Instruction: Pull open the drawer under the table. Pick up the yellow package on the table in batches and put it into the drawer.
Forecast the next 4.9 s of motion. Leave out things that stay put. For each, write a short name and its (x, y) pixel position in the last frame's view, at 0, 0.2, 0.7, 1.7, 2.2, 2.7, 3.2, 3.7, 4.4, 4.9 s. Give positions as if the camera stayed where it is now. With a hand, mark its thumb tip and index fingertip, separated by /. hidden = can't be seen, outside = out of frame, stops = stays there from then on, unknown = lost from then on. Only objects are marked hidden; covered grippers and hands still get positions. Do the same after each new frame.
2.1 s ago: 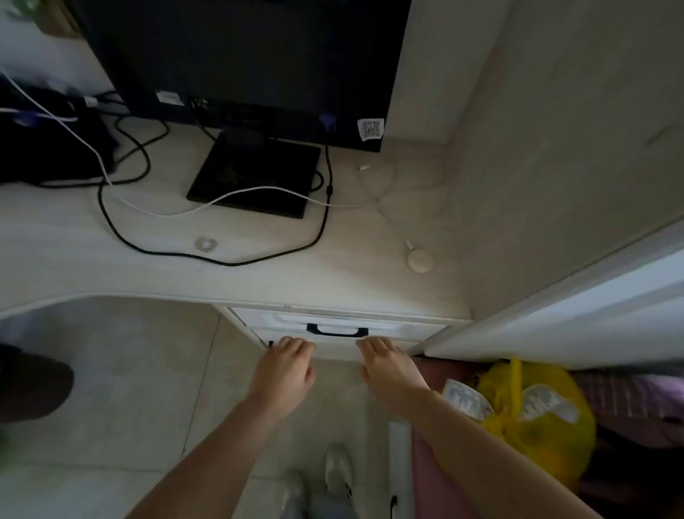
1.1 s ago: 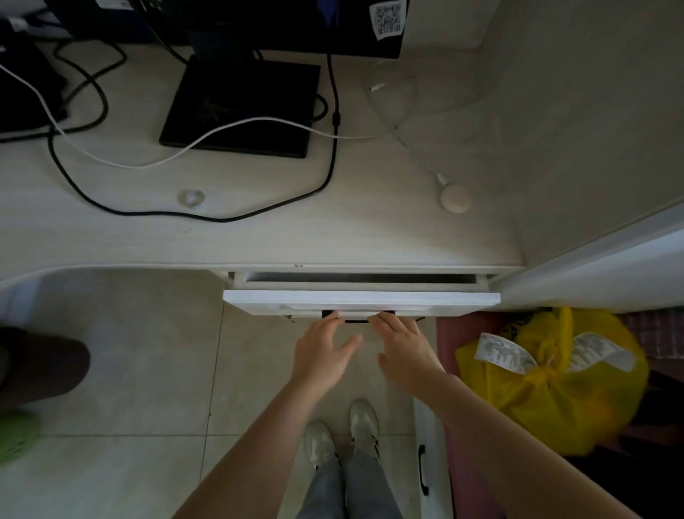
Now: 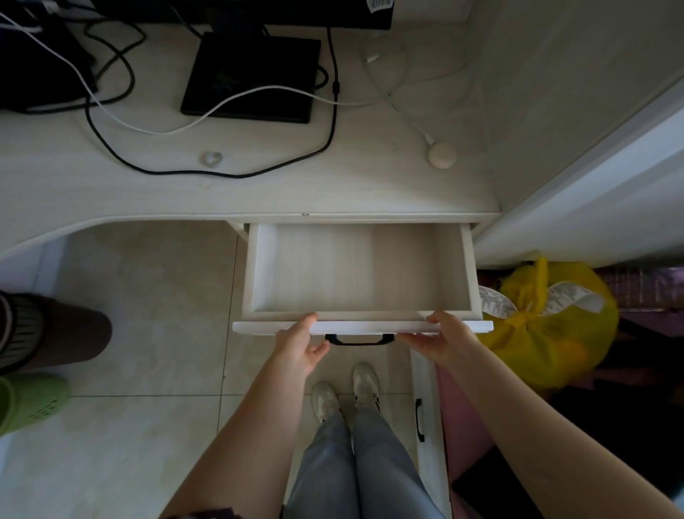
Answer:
white drawer with black handle: (361, 280) (360, 288) (357, 294) (368, 253) (368, 253) hidden hidden hidden hidden hidden
left hand: (321, 315)/(308, 324) (321, 337)/(313, 342) (312, 360)/(309, 362) (70, 481)/(59, 464) outside outside outside outside outside outside
right hand: (422, 319)/(421, 320) (422, 343)/(427, 339) (416, 355)/(419, 360) (141, 383)/(142, 355) outside outside outside outside outside outside

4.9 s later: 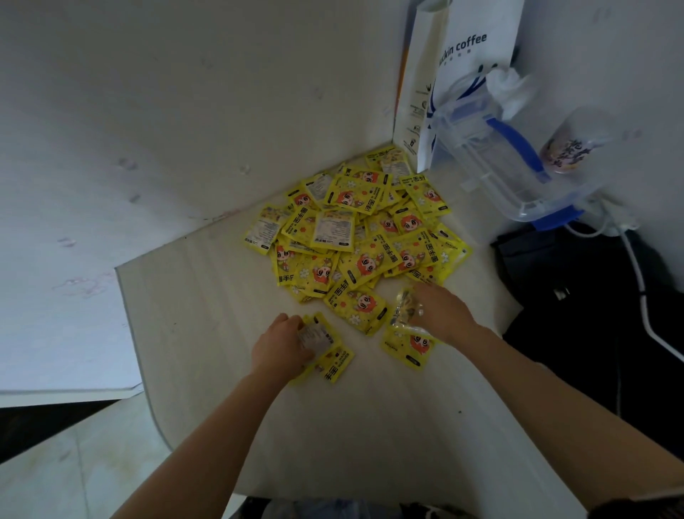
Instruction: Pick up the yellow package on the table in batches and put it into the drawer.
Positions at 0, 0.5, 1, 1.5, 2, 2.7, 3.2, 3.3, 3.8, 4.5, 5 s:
bunch of yellow packets: (320, 345) (306, 354) (318, 339) (322, 338) (301, 338) (314, 241) (321, 225) (325, 226) (330, 227) (305, 291) (305, 389)
bunch of yellow packets: (408, 325) (425, 338) (415, 327) (415, 329) (420, 333) (388, 269) (379, 270) (379, 271) (376, 266) (407, 300) (424, 398)
left hand: (311, 351)/(301, 329) (311, 352)/(300, 351) (325, 340)/(302, 342) (330, 344)/(315, 336) (310, 346)/(297, 335) (325, 246)/(306, 222) (328, 229)/(315, 220) (330, 228)/(318, 220) (335, 232)/(322, 221) (314, 295)/(300, 280) (315, 397)/(302, 377)
right hand: (407, 319)/(412, 296) (420, 327)/(437, 338) (404, 329)/(441, 319) (404, 329)/(439, 315) (406, 329)/(420, 329) (384, 260)/(387, 262) (377, 270)/(385, 278) (379, 270)/(386, 277) (374, 265)/(383, 262) (407, 302)/(410, 290) (429, 401)/(432, 380)

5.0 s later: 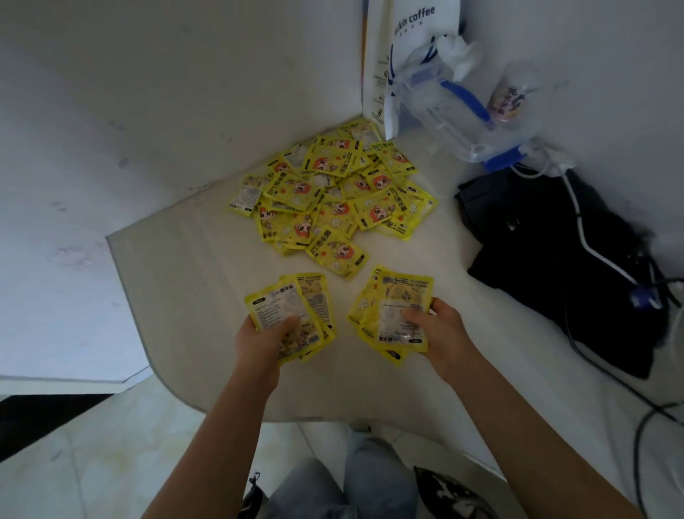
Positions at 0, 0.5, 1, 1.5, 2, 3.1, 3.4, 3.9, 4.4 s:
bunch of yellow packets: (290, 317) (294, 457) outside outside outside outside outside outside outside
bunch of yellow packets: (395, 312) (408, 461) outside outside outside outside outside outside outside
left hand: (299, 322)/(287, 309) (297, 474)/(291, 443) outside outside outside outside outside outside outside
right hand: (400, 316)/(403, 301) (411, 499)/(415, 477) outside outside outside outside outside outside outside

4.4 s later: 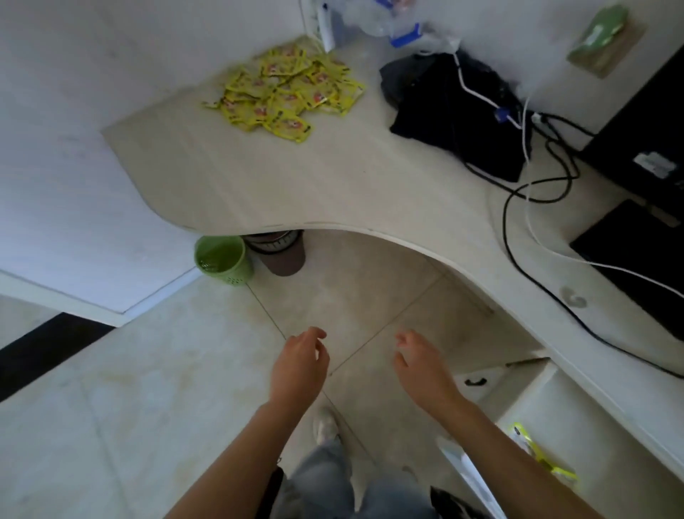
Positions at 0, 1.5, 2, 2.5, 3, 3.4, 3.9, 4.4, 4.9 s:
bunch of yellow packets: hidden (252, 99) (255, 103) (255, 105) (254, 115) (243, 83) (258, 78) (260, 78) (254, 82)
bunch of yellow packets: hidden (289, 114) (286, 117) (288, 123) (299, 123) (315, 84) stops
left hand: (323, 342)/(324, 330) (252, 132)/(254, 134) (250, 103)/(243, 105) (268, 108)/(241, 108) (262, 127)/(245, 119) (247, 94)/(241, 90) (260, 88)/(262, 76) (260, 91)/(262, 69) (256, 91)/(251, 73)
right hand: (400, 351)/(398, 334) (308, 123)/(310, 121) (294, 119)/(308, 116) (290, 132)/(307, 120) (303, 133)/(311, 127) (321, 96)/(324, 92) (324, 93)/(321, 89) (321, 92)/(315, 85) (321, 91)/(313, 81)

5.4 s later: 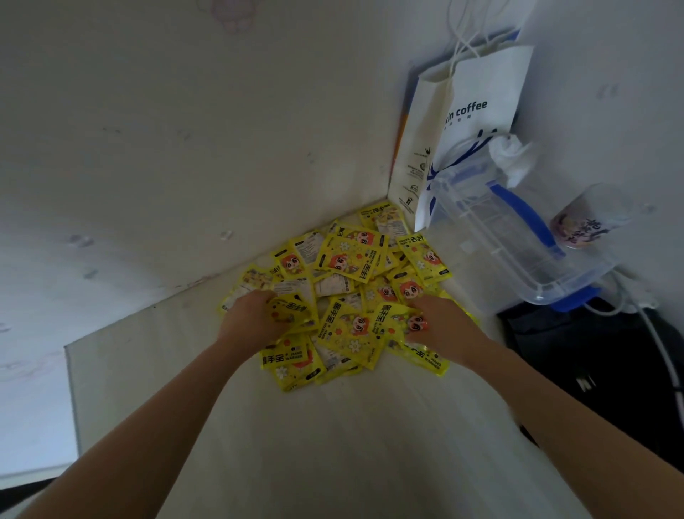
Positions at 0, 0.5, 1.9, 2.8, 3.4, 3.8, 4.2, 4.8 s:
bunch of yellow packets: (287, 310) (275, 301) (280, 347) outside outside outside outside outside
bunch of yellow packets: (404, 325) (366, 330) (358, 347) outside outside outside outside hidden
left hand: (287, 322)/(279, 304) (289, 303)/(278, 307) (290, 344)/(280, 335) outside outside outside outside unknown
right hand: (403, 337)/(402, 311) (357, 343)/(366, 314) (349, 363)/(363, 334) outside outside outside unknown

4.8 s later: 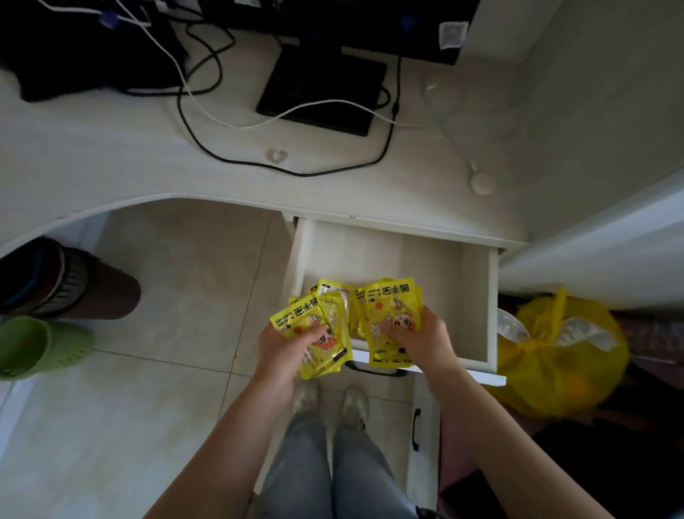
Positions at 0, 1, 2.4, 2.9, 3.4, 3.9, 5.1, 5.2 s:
bunch of yellow packets: (313, 334) (389, 320) (392, 305) (392, 305) hidden hidden hidden hidden
bunch of yellow packets: (391, 320) (425, 327) (422, 306) (422, 306) hidden hidden hidden hidden
left hand: (329, 331)/(315, 319) (396, 312)/(385, 300) (162, 399)/(162, 381) outside outside outside outside outside
right hand: (380, 325)/(390, 313) (435, 321)/(437, 318) (216, 362)/(214, 344) (10, 382)/(13, 363) outside outside outside outside

